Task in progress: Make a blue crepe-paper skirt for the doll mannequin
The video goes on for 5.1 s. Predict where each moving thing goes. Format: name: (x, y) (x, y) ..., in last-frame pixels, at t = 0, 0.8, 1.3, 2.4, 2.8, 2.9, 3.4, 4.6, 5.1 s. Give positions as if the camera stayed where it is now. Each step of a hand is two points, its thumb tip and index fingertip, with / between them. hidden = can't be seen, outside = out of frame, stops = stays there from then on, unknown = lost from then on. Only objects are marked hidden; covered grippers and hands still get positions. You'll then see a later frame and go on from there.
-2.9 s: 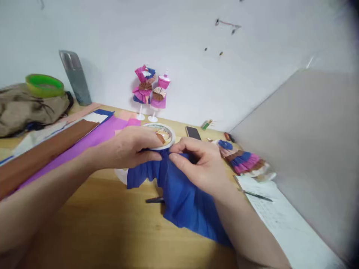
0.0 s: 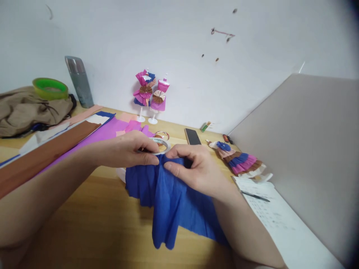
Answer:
blue crepe paper sheet: (173, 197) (173, 195) (174, 194) (184, 164) (183, 163) (183, 165) (170, 193) (172, 192) (176, 186)
white double-sided tape roll: (155, 146) (156, 146) (156, 146) hidden hidden hidden (158, 145) (164, 150) (157, 137)
left hand: (158, 161)/(140, 160) (158, 162)/(141, 163) (158, 163)/(140, 162) (160, 128)/(165, 130) (156, 132)/(158, 128) (153, 132)/(156, 125) (160, 141)/(146, 154) (163, 157)/(148, 166) (161, 147)/(157, 154)
right hand: (166, 163)/(167, 166) (165, 158)/(174, 162) (164, 158)/(174, 160) (199, 121)/(195, 124) (199, 122)/(196, 125) (198, 123)/(195, 126) (166, 153)/(166, 156) (162, 155)/(172, 151) (170, 149)/(177, 152)

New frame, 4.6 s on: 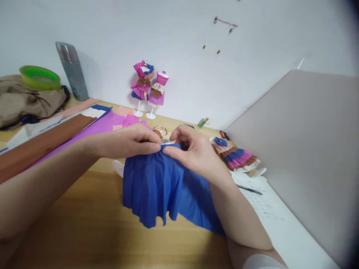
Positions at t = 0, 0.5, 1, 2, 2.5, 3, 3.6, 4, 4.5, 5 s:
blue crepe paper sheet: (171, 185) (175, 179) (176, 179) (180, 182) (179, 179) (180, 180) (180, 180) (182, 177) (179, 177) (166, 184)
white double-sided tape roll: (163, 143) (156, 130) (155, 129) (157, 131) (158, 132) (158, 134) (158, 135) (156, 132) (158, 134) (162, 125)
left hand: (162, 150)/(146, 158) (160, 140)/(155, 147) (160, 142)/(150, 149) (160, 145)/(151, 152) (162, 147)/(149, 155) (162, 148)/(147, 156) (162, 149)/(152, 156) (161, 147)/(150, 155) (159, 144)/(150, 151) (160, 136)/(157, 145)
right hand: (161, 148)/(171, 145) (169, 141)/(176, 145) (169, 143)/(166, 146) (170, 147)/(169, 154) (172, 143)/(176, 151) (170, 147)/(178, 154) (170, 144)/(177, 153) (167, 144)/(177, 153) (169, 144)/(181, 152) (157, 168)/(158, 160)

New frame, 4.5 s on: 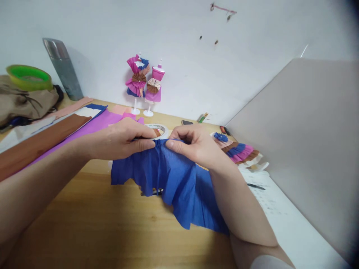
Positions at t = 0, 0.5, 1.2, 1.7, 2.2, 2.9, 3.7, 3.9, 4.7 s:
blue crepe paper sheet: (177, 178) (163, 186) (161, 177) (180, 195) (179, 197) (175, 195) (176, 194) (176, 195) (177, 191)
white double-sided tape roll: (153, 132) (157, 122) (161, 120) (166, 126) (161, 129) (158, 134) (154, 131) (154, 132) (154, 121)
left hand: (154, 143)/(145, 151) (156, 134)/(153, 143) (159, 139)/(162, 144) (161, 150)/(163, 155) (157, 148)/(157, 159) (158, 151)/(158, 159) (160, 150)/(146, 157) (160, 152)/(147, 158) (159, 136)/(154, 146)
right hand: (165, 142)/(178, 151) (153, 169)/(153, 160) (163, 188)/(146, 175) (177, 145)/(165, 138) (173, 149)/(167, 148) (173, 150)/(166, 149) (173, 153)/(165, 152) (174, 152)/(167, 152) (171, 135)/(166, 130)

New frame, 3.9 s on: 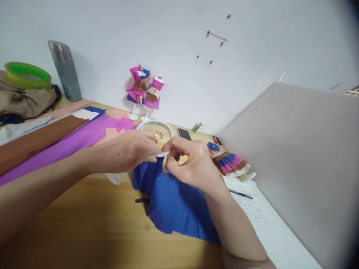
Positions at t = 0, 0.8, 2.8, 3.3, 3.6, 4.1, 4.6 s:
blue crepe paper sheet: (173, 200) (174, 197) (154, 215) (153, 268) (157, 256) (162, 236) (170, 237)
white double-sided tape roll: (154, 138) (155, 128) hidden hidden hidden (164, 123) (175, 138)
scissors with red and yellow handles: (146, 200) (146, 200) (146, 200) (146, 200) (162, 195) (176, 190) (197, 159)
left hand: (159, 158)/(145, 163) (159, 142)/(153, 152) unknown
right hand: (172, 158)/(165, 159) (170, 142)/(166, 138) (157, 199)/(157, 210) (135, 226)/(137, 240) (175, 184)/(170, 186) (181, 196)/(169, 191) (190, 166)/(186, 148)

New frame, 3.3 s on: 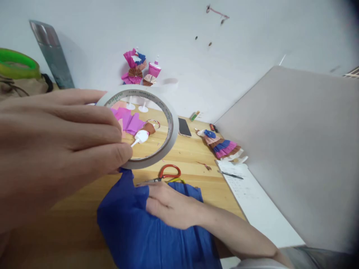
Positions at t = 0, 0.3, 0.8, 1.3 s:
blue crepe paper sheet: (154, 232) (157, 223) (161, 208) (168, 207)
white double-sided tape roll: hidden hidden (160, 110) (171, 125)
scissors with red and yellow handles: (161, 178) (161, 178) (174, 173) (193, 145)
right hand: (138, 202)/(140, 213) (173, 168)/(169, 171) (178, 179)/(167, 175) (186, 152)/(183, 135)

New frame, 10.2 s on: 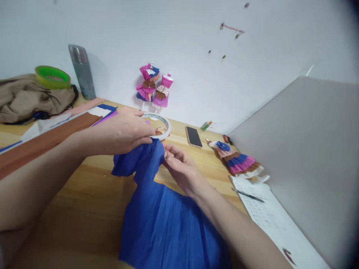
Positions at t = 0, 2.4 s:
blue crepe paper sheet: (163, 213) (175, 191)
left hand: (152, 138)/(146, 142) (156, 146)/(150, 152)
right hand: (167, 158)/(160, 148) (168, 143)/(177, 149)

